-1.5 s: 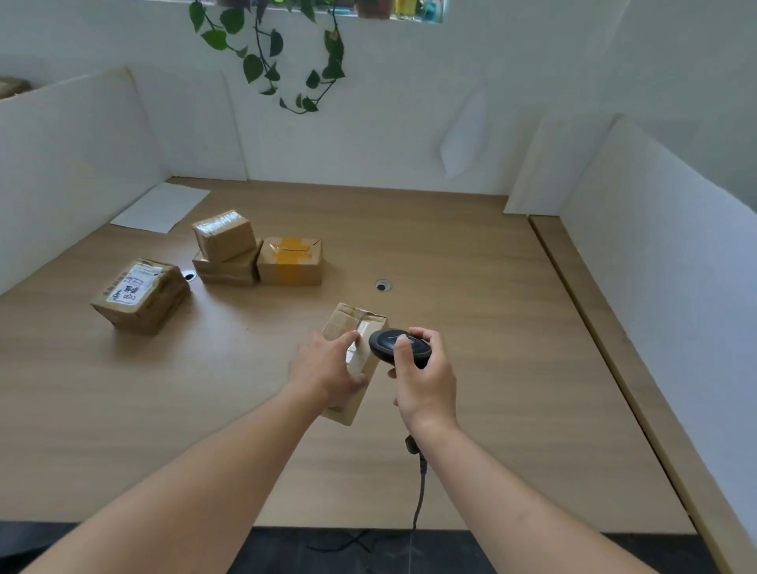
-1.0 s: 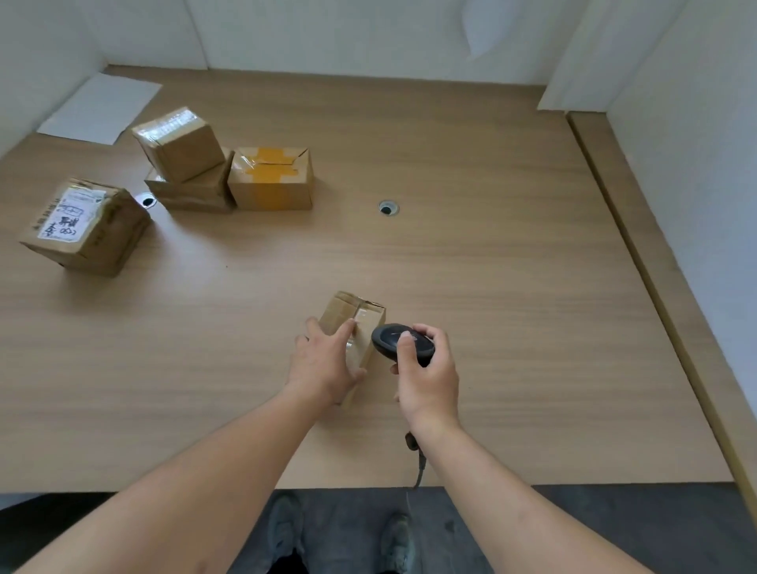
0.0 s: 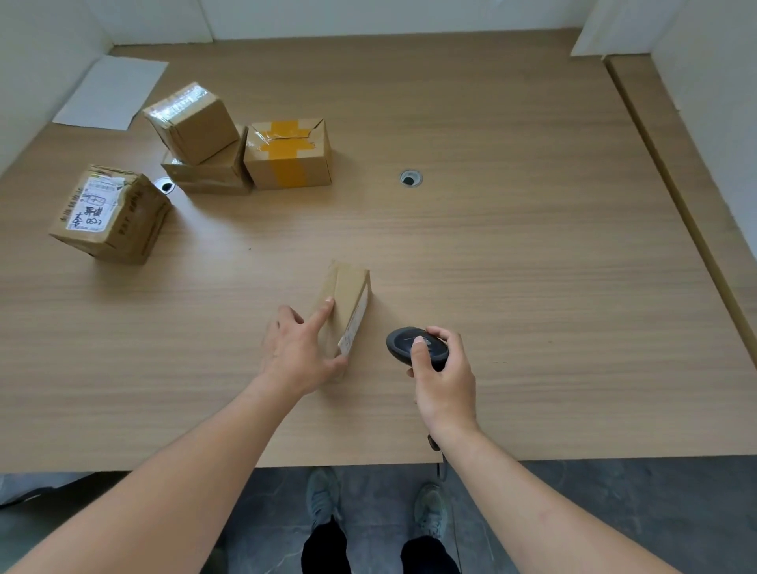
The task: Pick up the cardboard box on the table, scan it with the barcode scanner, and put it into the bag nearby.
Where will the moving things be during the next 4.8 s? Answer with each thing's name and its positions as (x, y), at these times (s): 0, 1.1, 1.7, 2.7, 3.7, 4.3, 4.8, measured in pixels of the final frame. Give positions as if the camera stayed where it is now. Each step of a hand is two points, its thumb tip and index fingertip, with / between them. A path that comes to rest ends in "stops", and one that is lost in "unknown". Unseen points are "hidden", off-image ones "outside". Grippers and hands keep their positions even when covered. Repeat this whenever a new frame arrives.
black barcode scanner: (416, 347) (316, 290) (247, 304) outside outside outside outside
long narrow cardboard box: (342, 314) (293, 285) (234, 271) outside outside outside outside
left hand: (347, 353)/(327, 296) (259, 307)/(270, 268) (194, 301)/(207, 246) outside outside outside outside
right hand: (417, 339)/(420, 332) (310, 284)/(326, 271) (231, 298)/(263, 267) outside outside outside outside

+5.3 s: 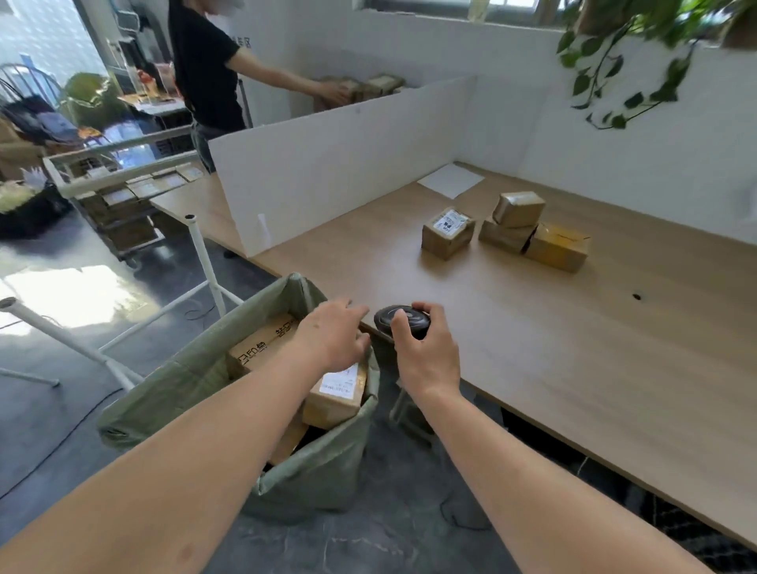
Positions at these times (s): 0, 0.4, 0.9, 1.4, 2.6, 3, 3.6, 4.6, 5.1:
black barcode scanner: (401, 321) (518, 290) (553, 235) (500, 208) (503, 223) (515, 219) (556, 210) (510, 294) (358, 385)
cardboard box with black print and white label: (448, 233) (448, 233) (448, 233) (448, 233) (470, 233) (484, 230) (514, 211) (462, 301) (298, 398)
left hand: (369, 333)/(366, 304) (479, 293)/(468, 266) (506, 244)/(497, 227) (465, 228)/(458, 223) (466, 231)/(471, 208) (478, 227)/(490, 205) (508, 210)/(520, 183) (457, 312)/(435, 266) (294, 416)/(260, 367)
right hand: (399, 309)/(411, 305) (520, 278)/(524, 275) (554, 226)/(555, 227) (501, 198)/(502, 207) (503, 215)/(506, 222) (514, 213)/(518, 218) (556, 205)/(560, 204) (509, 287)/(510, 279) (358, 375)/(359, 365)

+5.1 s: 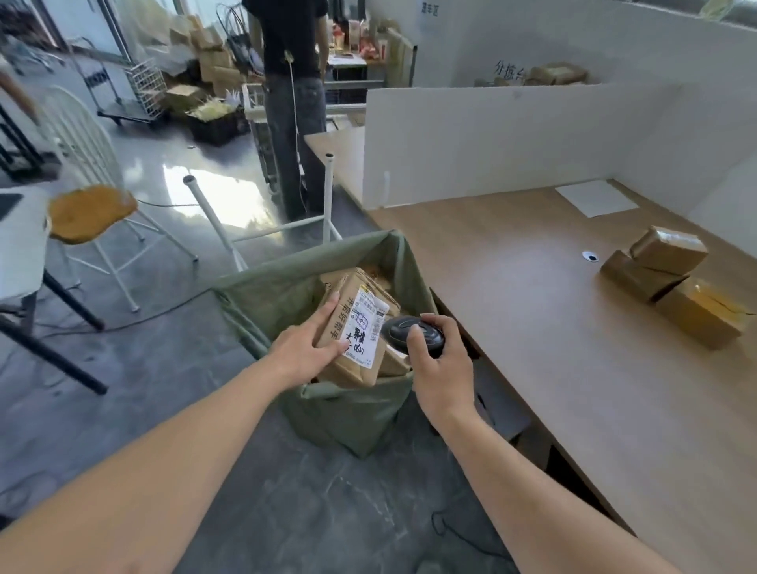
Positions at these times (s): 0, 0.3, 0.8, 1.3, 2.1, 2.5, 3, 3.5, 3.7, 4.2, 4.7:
black barcode scanner: (412, 335) (360, 320) (364, 297) (364, 296) (367, 302) (370, 314) (368, 294) (440, 299) (512, 316) outside outside
cardboard box with black print and white label: (357, 327) (288, 315) (286, 299) (283, 299) (300, 327) (301, 334) (306, 354) (306, 354) (306, 354) hidden hidden
left hand: (349, 340)/(338, 288) (290, 328)/(273, 284) (299, 316)/(279, 282) (300, 323)/(277, 278) (299, 337)/(301, 312) (310, 330)/(311, 314) (335, 303)/(332, 290) (396, 298)/(404, 273) (461, 311)/(470, 281) (682, 351)/(679, 312) outside
right hand: (415, 327)/(420, 319) (361, 311)/(364, 305) (365, 290)/(368, 285) (365, 288)/(369, 284) (368, 295)/(371, 292) (371, 306)/(375, 303) (368, 284)/(376, 280) (444, 289)/(456, 293) (513, 301)/(528, 306) outside outside

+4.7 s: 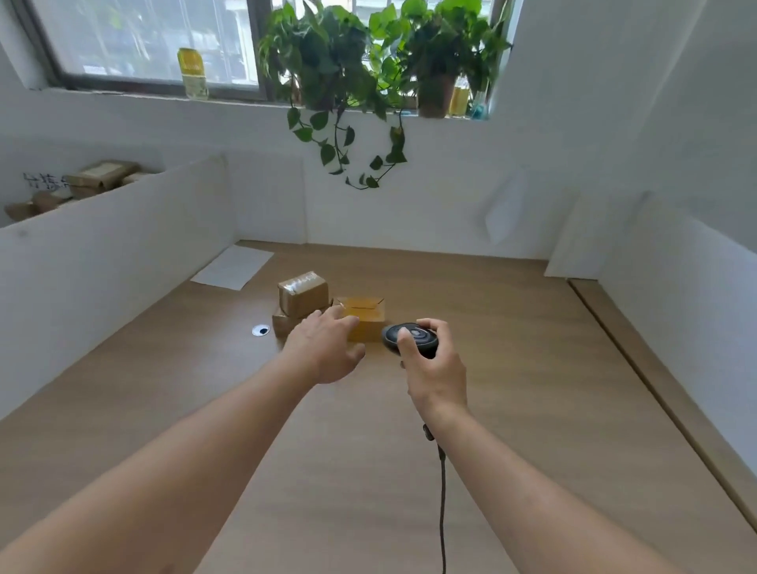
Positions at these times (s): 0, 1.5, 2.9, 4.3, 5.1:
black barcode scanner: (409, 340) (397, 313) (466, 453) (417, 458) (366, 426)
cardboard box with yellow tape: (362, 317) (377, 319) (406, 446) (356, 454) (318, 412)
left hand: (365, 346)/(356, 324) (374, 332)/(378, 302) (430, 477)/(393, 432) (343, 470)/(337, 435) (298, 420)/(303, 381)
right hand: (400, 330)/(410, 326) (395, 311)/(401, 309) (464, 444)/(470, 441) (413, 452)/(421, 444) (361, 419)/(370, 405)

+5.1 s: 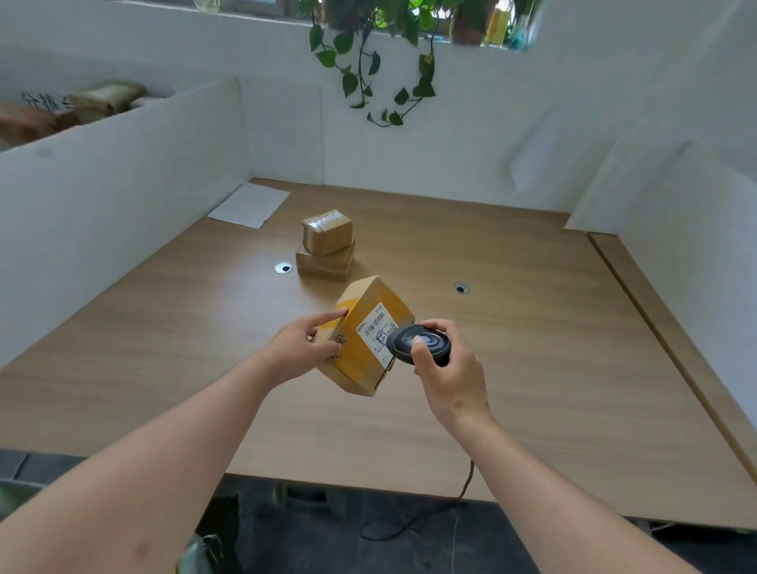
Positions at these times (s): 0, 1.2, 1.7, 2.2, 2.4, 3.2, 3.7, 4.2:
black barcode scanner: (418, 346) outside outside outside outside outside outside (190, 461)
cardboard box with yellow tape: (363, 335) outside outside outside outside outside outside outside
left hand: (343, 342)/(347, 307) outside outside outside outside outside outside (157, 490)/(151, 434)
right hand: (415, 338)/(419, 328) outside outside outside outside outside outside (178, 455)/(204, 426)

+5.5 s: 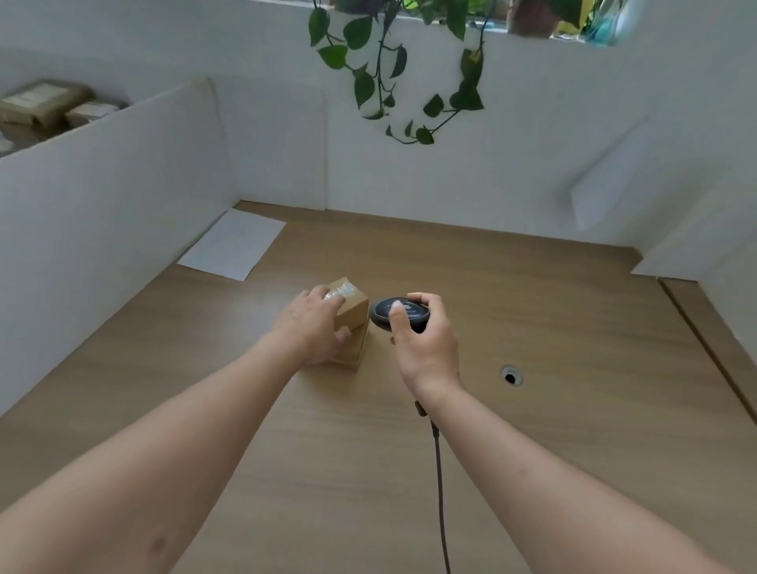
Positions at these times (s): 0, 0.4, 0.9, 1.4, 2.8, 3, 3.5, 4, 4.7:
black barcode scanner: (399, 315) (389, 315) (418, 349) (583, 502) outside outside outside outside outside
small cardboard box with clear tape: (342, 305) (340, 306) (361, 329) (451, 421) (482, 569) (447, 558) (463, 560) (451, 548) (458, 559)
left hand: (347, 327)/(341, 301) (338, 327)/(340, 295) (358, 353)/(364, 316) (478, 474)/(470, 412) outside/(473, 554) outside/(454, 555) outside/(460, 556) outside/(451, 550) outside/(464, 563)
right hand: (397, 304)/(406, 300) (387, 308)/(396, 306) (414, 340)/(420, 337) (597, 503)/(571, 468) outside outside outside outside outside

